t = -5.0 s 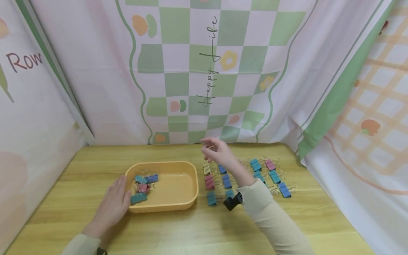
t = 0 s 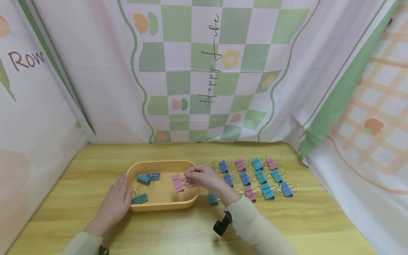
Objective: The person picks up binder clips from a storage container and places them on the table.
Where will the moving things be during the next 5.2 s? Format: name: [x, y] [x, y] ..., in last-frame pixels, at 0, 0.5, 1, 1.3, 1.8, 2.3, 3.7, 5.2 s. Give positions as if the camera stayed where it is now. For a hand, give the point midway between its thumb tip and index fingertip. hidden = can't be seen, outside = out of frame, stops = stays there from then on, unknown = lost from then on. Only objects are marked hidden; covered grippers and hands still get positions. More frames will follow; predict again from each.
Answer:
pink binder clip: [178, 183] [195, 192] [210, 206] [214, 213] [215, 216] stops
right hand: [193, 175] [210, 185] [226, 200] [228, 206] [229, 209] [230, 205] [186, 167] [146, 189]

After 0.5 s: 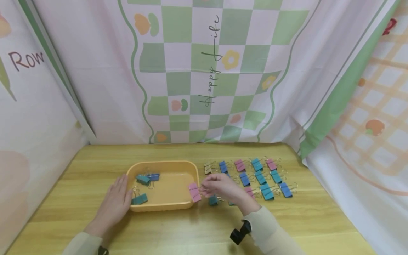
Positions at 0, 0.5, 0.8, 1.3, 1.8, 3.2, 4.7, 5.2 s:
pink binder clip: [195, 193] [210, 206] [214, 213] [215, 216] stops
right hand: [210, 185] [226, 200] [228, 207] [229, 210] [230, 206] [185, 167] [145, 190] [147, 194]

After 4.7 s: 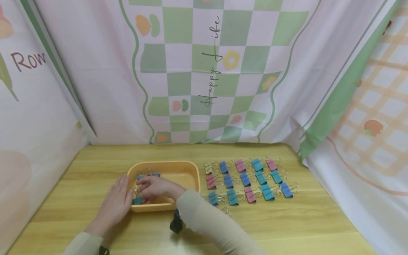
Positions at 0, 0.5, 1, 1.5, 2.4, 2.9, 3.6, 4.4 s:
teal binder clip: [138, 200] [140, 202] [148, 201] [153, 192] [183, 187] [204, 191] [231, 203] [236, 214]
right hand: [146, 190] [148, 194] [156, 191] [166, 181] [198, 175] [219, 182] [246, 195] [251, 207]

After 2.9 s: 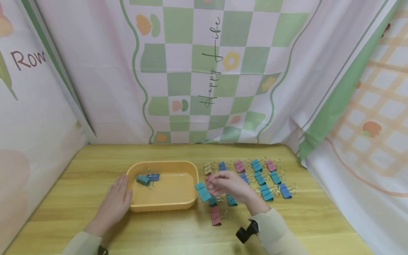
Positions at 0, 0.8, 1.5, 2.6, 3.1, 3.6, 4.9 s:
teal binder clip: [203, 191] [231, 203] [235, 214] stops
right hand: [218, 182] [245, 196] [250, 207] [248, 186] [218, 174] [191, 166] [157, 178]

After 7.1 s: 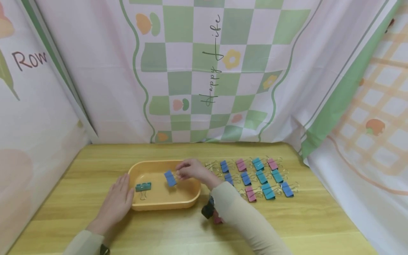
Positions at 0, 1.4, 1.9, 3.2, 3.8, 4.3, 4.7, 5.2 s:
blue binder clip: [170, 178] [219, 183] [246, 195] [254, 211] stops
right hand: [185, 171] [238, 177] [264, 188] [274, 195] [260, 168] [235, 152] [214, 146] [188, 153]

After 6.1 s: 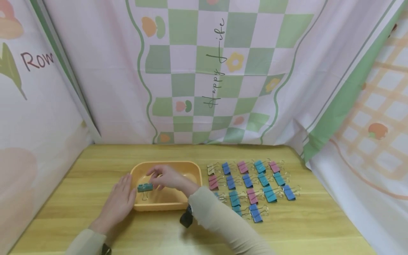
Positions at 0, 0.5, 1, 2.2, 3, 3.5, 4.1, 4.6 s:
teal binder clip: [145, 187] [143, 187] [141, 188] [153, 176] [176, 172] [193, 169] [216, 168] [234, 174]
right hand: [157, 179] [152, 189] [150, 192] [168, 177] [194, 165] [211, 162] [233, 161] [250, 166]

